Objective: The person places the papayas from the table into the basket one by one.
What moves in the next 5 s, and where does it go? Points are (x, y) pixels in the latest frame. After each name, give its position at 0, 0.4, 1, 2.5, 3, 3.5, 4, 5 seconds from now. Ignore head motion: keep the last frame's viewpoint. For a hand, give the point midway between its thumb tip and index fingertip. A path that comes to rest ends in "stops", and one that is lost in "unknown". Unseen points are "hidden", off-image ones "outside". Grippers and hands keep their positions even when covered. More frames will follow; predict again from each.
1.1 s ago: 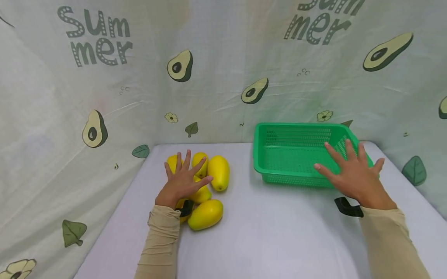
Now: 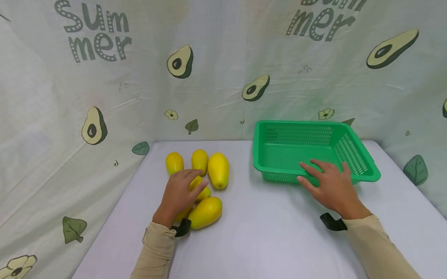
yellow papaya: (182, 215) (182, 215) (182, 215) (176, 206) (174, 206) (174, 207) (174, 205) (178, 190)
left hand: (204, 179) (200, 183) (194, 188) (183, 197) (179, 200) (179, 203) (178, 203) (177, 184)

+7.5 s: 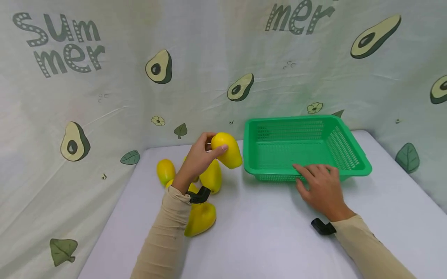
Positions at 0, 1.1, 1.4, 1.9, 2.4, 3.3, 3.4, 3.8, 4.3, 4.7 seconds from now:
yellow papaya: (227, 150) (254, 148) (252, 148) (264, 143) (269, 145) (286, 141) (286, 141) (308, 147) stops
left hand: (223, 140) (252, 131) (257, 132) (264, 128) (271, 131) (280, 126) (279, 124) (277, 124) (260, 129) (248, 133)

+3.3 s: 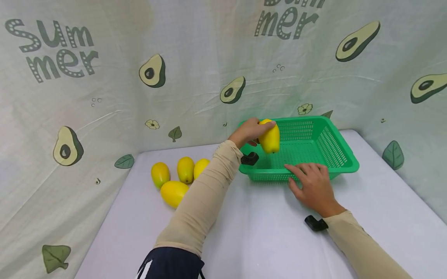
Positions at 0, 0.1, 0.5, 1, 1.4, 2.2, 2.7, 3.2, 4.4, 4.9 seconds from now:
yellow papaya: (269, 136) (269, 136) (291, 140) stops
yellow papaya: (199, 215) (199, 215) (199, 215) (199, 215) (199, 215) (199, 215) (199, 215) (199, 215) (199, 215) (189, 208)
left hand: (271, 126) (270, 125) (268, 124) (252, 130) (240, 134) (225, 143) (210, 154) (205, 168) (185, 206) (197, 216)

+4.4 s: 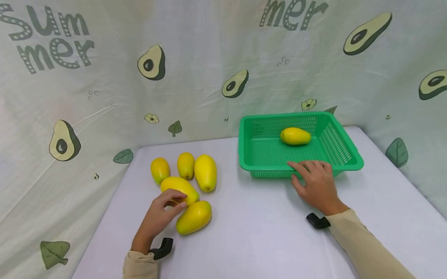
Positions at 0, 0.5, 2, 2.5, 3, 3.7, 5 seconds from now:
yellow papaya: (194, 218) (195, 215) (201, 217) (205, 212) (207, 211) (206, 203) (219, 162)
left hand: (186, 203) (198, 214) (208, 217) (211, 211) (213, 209) (211, 200) (224, 158)

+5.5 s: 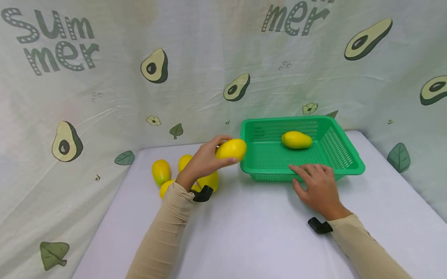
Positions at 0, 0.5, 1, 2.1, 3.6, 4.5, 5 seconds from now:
yellow papaya: (230, 151) (242, 144) (248, 136) (272, 136) (290, 142) (304, 155) (304, 155)
left hand: (236, 149) (246, 142) (253, 131) (281, 133) (297, 135) (261, 145) (245, 157)

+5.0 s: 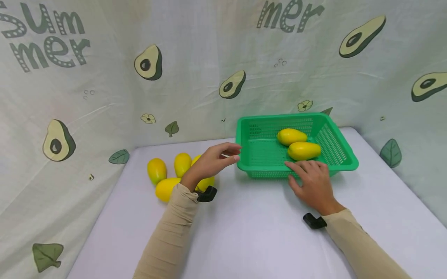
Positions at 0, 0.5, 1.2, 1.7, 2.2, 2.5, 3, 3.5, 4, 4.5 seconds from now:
left hand: (241, 154) (220, 162) (199, 168) (172, 174) (150, 177) (151, 181) (162, 186) (163, 189) (166, 195) (169, 196)

